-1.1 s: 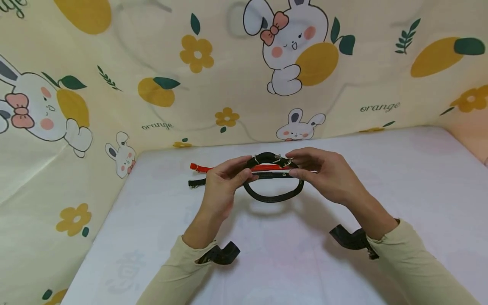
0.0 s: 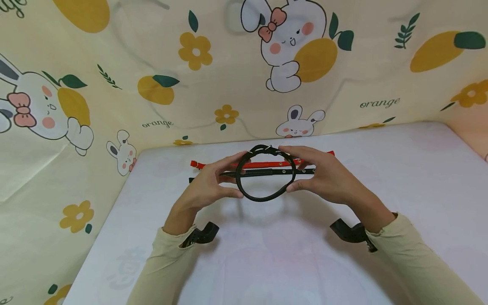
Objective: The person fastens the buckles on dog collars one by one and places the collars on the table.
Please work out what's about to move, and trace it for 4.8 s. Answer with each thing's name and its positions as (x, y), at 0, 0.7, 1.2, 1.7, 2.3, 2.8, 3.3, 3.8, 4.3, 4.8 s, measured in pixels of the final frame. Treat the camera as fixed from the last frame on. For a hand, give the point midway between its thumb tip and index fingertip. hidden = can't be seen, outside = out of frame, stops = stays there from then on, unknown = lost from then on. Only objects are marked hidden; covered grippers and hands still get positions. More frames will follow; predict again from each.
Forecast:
black dog collar: (265, 174) (249, 192) (243, 197) stops
left hand: (250, 174) (236, 190) (232, 195) (231, 195) (201, 171) (194, 180) (200, 183) (199, 180) (199, 175) (199, 171)
right hand: (286, 169) (265, 189) (260, 196) (266, 194) (330, 166) (340, 171) (335, 174) (335, 170) (329, 159) (325, 158)

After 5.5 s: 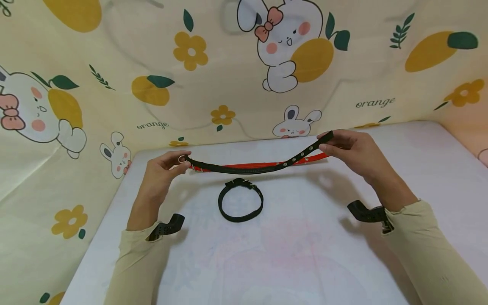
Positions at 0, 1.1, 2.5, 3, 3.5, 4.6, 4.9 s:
black dog collar with metal eyelets: (257, 170) (262, 174) (275, 188) stops
left hand: (196, 159) (200, 144) (231, 160) (244, 160) (248, 162) (261, 170) (262, 172)
right hand: (324, 144) (325, 133) (301, 153) (294, 158) (288, 162) (274, 177) (274, 177)

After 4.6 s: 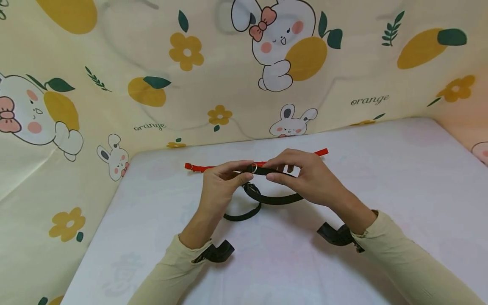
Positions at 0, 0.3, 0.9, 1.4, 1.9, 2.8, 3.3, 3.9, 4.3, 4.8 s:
black dog collar with metal eyelets: (274, 186) (274, 186) (273, 187) (267, 177) (269, 176) (271, 182) (272, 184) (271, 181) (269, 180) (266, 181)
left hand: (258, 168) (259, 170) (258, 169) (242, 159) (250, 164) (257, 170) (259, 172) (260, 171) (254, 166) (251, 171)
right hand: (271, 174) (270, 174) (268, 175) (276, 166) (278, 166) (273, 174) stops

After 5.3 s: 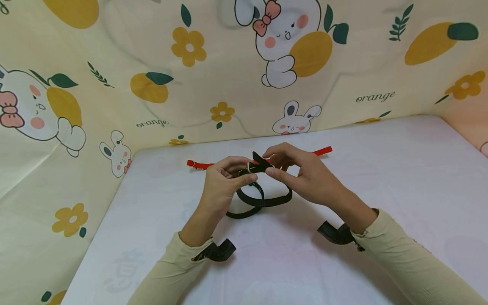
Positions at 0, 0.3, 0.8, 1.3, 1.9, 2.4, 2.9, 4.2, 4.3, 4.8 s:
left hand: (259, 169) (258, 166) (259, 167) (261, 167) (259, 167) (251, 162) (260, 166) (247, 158) (245, 157) (260, 165)

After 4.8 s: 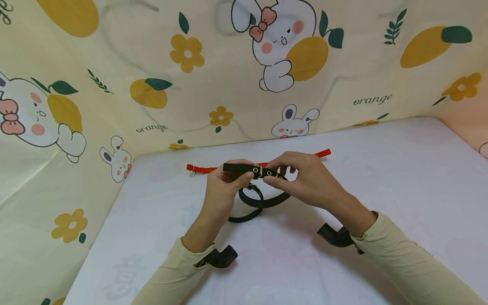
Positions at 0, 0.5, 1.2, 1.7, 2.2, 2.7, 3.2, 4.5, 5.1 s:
black dog collar with metal eyelets: (265, 186) (265, 186) (264, 184) (265, 180) (265, 181) (265, 180) (264, 180) (266, 178) (263, 175)
left hand: (258, 168) (255, 166) (251, 163) (257, 167) (257, 165) (257, 166) (256, 165) (245, 159) (251, 161)
right hand: (269, 177) (268, 177) (269, 174) (276, 162) stops

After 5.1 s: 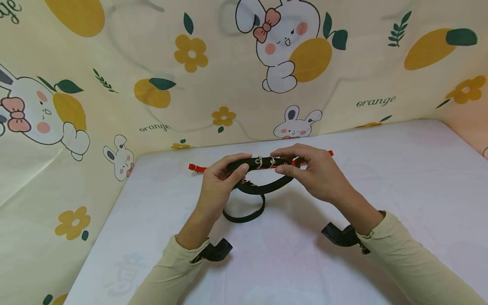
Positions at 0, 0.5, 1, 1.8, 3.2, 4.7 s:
left hand: (253, 161) (255, 164) (252, 166) (265, 174) stops
right hand: (278, 164) (280, 161) (283, 159) (272, 167) (276, 162) (269, 172)

